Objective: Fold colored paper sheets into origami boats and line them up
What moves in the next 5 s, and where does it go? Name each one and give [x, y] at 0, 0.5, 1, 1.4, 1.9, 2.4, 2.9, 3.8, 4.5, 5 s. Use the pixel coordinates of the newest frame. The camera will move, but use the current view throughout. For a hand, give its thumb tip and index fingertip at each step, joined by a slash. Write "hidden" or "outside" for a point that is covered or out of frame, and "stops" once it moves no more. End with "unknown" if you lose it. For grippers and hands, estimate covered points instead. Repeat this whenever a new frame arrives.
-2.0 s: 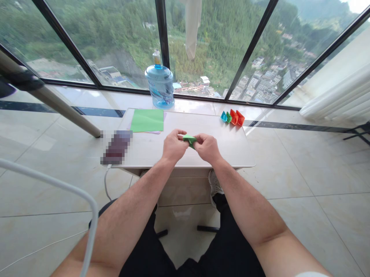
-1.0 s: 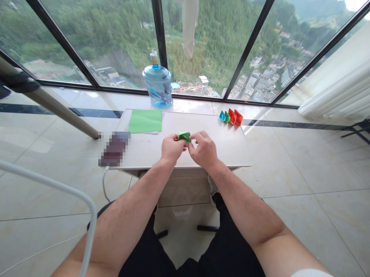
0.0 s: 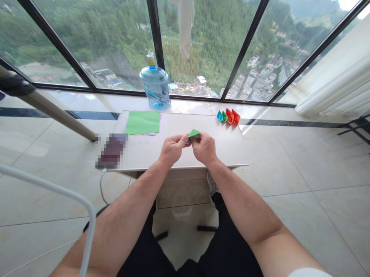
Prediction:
green origami boat: [194, 135] [193, 135] [194, 134] [188, 136] [186, 139] [187, 139] [186, 138] [187, 142] [191, 142] [191, 143]
left hand: [192, 136]/[194, 139] [190, 134]/[191, 137] [193, 136]/[191, 136] [192, 138]/[188, 134] [190, 140]/[188, 138] [191, 140]/[189, 137] [190, 139]/[187, 136] [190, 140]/[187, 141] [194, 145]/[192, 142] [191, 141]/[189, 140]
right hand: [192, 138]/[189, 140] [190, 138]/[187, 140] [189, 136]/[191, 140] [193, 136]/[192, 131] [190, 139]/[191, 136] [190, 138]/[192, 138] [189, 138]/[190, 138] [187, 139]/[189, 141] [193, 137]/[195, 138] [191, 139]/[192, 140]

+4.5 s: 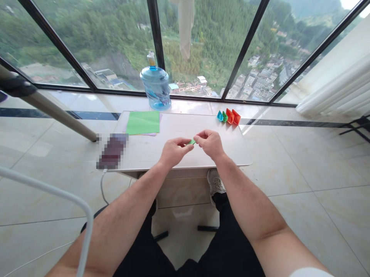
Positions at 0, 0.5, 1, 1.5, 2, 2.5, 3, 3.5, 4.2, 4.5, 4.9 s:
green origami boat: [192, 142] [191, 143] [186, 137] [188, 139] [189, 140] [188, 141] [187, 141] [183, 138] [206, 122] [213, 117] [213, 115]
left hand: [195, 145]/[192, 142] [192, 141]/[190, 140] [191, 142]/[187, 138] [194, 143]/[190, 140] [193, 141]/[191, 140] [192, 141]/[190, 139] [188, 140]/[188, 137] [181, 135]/[181, 134] [190, 141]/[188, 137] [193, 145]/[191, 142] [193, 146]/[192, 144]
right hand: [193, 137]/[196, 138] [191, 139]/[192, 140] [189, 144]/[186, 143] [192, 141]/[191, 144] [190, 142]/[191, 146] [191, 142]/[190, 145] [190, 144]/[189, 145] [193, 146]/[191, 147] [210, 129]/[207, 131] [217, 122]/[214, 124] [217, 120]/[215, 122]

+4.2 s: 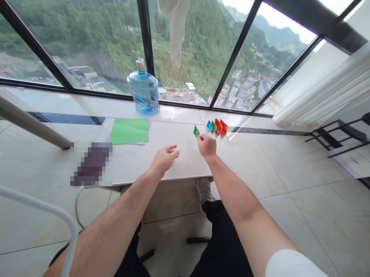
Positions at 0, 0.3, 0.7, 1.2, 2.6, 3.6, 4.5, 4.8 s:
green origami boat: [197, 132] [203, 126] stops
left hand: [182, 152]/[179, 147] [184, 156]/[182, 152] [184, 157]/[183, 154] stops
right hand: [200, 138]/[198, 140] [207, 131]/[204, 133] [207, 130]/[204, 131] stops

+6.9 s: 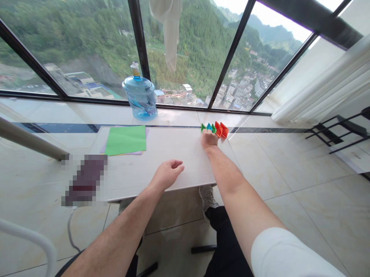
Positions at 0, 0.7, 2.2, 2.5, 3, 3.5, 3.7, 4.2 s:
green paper sheet: [126, 140] [126, 140] [142, 139] [172, 160] [181, 152] [186, 157] [187, 148] [184, 151]
left hand: [183, 166]/[183, 164] [148, 155]/[147, 149] [133, 144]/[125, 137] [164, 155]/[158, 158] [169, 154]/[162, 155] [171, 157]/[166, 158] [169, 159]/[165, 145] [172, 153]/[166, 157]
right hand: [204, 135]/[202, 134] [160, 148]/[155, 149] [159, 128]/[160, 129] [190, 148]/[194, 148] [200, 161]/[195, 142] [197, 163]/[195, 157] [197, 154]/[197, 155] [196, 152]/[197, 152]

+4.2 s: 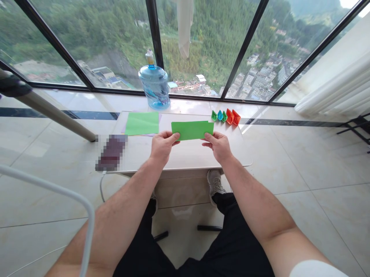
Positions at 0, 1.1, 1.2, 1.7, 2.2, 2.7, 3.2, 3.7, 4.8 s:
green paper sheet: [192, 130] [192, 133] [192, 133] [192, 133] [192, 133] [200, 165] [195, 155] [193, 154] [198, 147]
left hand: [182, 134]/[176, 137] [181, 134]/[175, 133] [181, 134]/[175, 133] [180, 134]/[175, 133] [180, 133]/[175, 132] [190, 152]/[189, 149] [189, 135]/[184, 139] [190, 136]/[185, 140] [195, 144]/[191, 148]
right hand: [204, 133]/[205, 135] [204, 134]/[208, 138] [204, 134]/[208, 138] [204, 134]/[208, 138] [203, 134]/[207, 137] [190, 148]/[195, 150] [195, 136]/[201, 142] [196, 135]/[200, 142] [204, 129]/[208, 136]

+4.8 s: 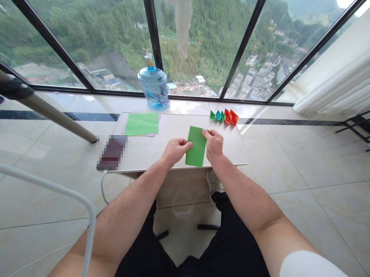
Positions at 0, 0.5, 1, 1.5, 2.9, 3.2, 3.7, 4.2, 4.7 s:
green paper sheet: [196, 146] [198, 142] [201, 139] [201, 138] [189, 147] [189, 147] [186, 149] [188, 148] [186, 153]
left hand: [194, 143]/[190, 148] [194, 147]/[189, 151] [191, 148]/[188, 151] [190, 150]/[187, 151] [186, 142]/[186, 145] [183, 142]/[184, 145] [182, 143]/[183, 145] [169, 142]/[169, 146] [182, 151]/[186, 150]
right hand: [202, 129]/[206, 136] [207, 126]/[210, 132] [212, 124]/[213, 130] [213, 124]/[215, 129] [189, 142]/[190, 145] [192, 141]/[191, 145] [190, 141]/[194, 143] [194, 139]/[199, 142] [189, 147]/[190, 146]

